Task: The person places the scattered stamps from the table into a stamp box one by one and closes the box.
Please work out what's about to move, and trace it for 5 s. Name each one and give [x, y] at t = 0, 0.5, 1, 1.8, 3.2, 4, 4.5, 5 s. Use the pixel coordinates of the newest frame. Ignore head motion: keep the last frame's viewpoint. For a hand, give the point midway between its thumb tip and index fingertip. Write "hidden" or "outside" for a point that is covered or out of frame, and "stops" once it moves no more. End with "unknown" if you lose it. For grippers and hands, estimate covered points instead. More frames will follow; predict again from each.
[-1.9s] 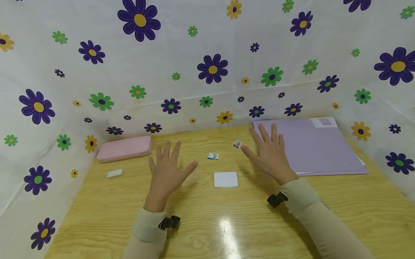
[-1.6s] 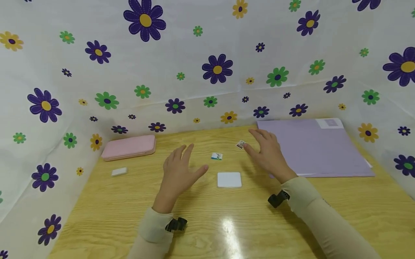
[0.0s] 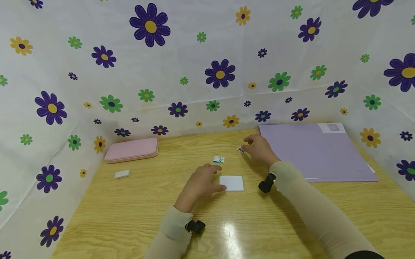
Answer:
brown picture stamp: [242, 150] [243, 148] [243, 148] [243, 148] [234, 154] [226, 173] [225, 179] [224, 182]
right hand: [243, 143] [244, 144] [245, 145] [244, 146] [237, 151] [228, 167] [226, 173] [225, 176]

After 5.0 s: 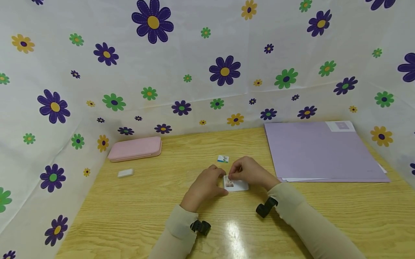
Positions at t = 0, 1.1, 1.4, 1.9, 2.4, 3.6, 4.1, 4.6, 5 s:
right hand: [230, 176] [230, 177] [230, 176] [229, 170] [227, 161] [226, 155] [227, 157] stops

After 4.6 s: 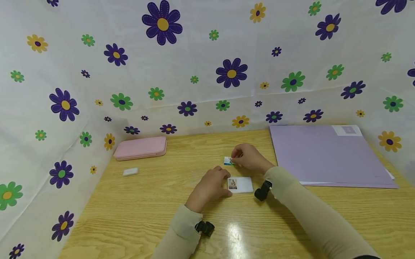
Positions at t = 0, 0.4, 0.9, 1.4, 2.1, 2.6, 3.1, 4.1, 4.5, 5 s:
white stamp with blue-green stripe: [229, 161] [231, 160] [234, 162] [237, 169] [242, 178] [244, 182] [244, 185] stops
left hand: [231, 184] [232, 183] [232, 183] [230, 186] [230, 186] [231, 185] [231, 185] [231, 184] [228, 177] [214, 172]
right hand: [232, 159] [234, 159] [237, 160] [240, 166] [245, 174] [245, 178] [244, 180] [244, 177] [239, 170] [227, 166]

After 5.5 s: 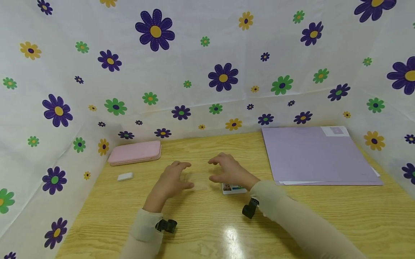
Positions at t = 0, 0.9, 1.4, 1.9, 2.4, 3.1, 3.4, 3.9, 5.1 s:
clear plastic box lid: [196, 179] [197, 181] [197, 181] [199, 180] [208, 180] [226, 185] [233, 184] stops
left hand: [194, 173] [191, 179] [190, 180] [192, 179] [200, 179] [218, 182] [224, 183] [226, 185] [227, 185]
right hand: [210, 169] [206, 179] [205, 178] [208, 177] [217, 177] [235, 181] [241, 181] stops

